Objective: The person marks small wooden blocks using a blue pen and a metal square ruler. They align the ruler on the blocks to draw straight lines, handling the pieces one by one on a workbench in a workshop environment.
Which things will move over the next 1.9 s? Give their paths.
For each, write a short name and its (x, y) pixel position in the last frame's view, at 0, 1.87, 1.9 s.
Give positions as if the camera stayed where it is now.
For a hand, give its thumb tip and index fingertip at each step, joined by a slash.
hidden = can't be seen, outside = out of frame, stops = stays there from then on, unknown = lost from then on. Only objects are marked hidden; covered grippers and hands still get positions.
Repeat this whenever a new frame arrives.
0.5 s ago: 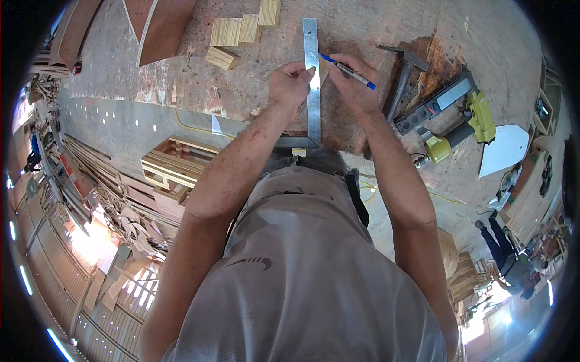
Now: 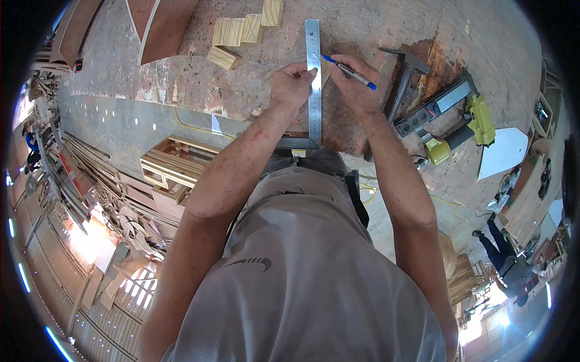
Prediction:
metal square ruler: (314, 89) (316, 70) (324, 62)
blue pen: (350, 72) (349, 127) (358, 120)
left hand: (315, 72)/(314, 71) (306, 62)/(306, 58) (307, 58)/(307, 53)
right hand: (331, 67)/(334, 59) (322, 117)/(325, 109) (328, 110)/(332, 102)

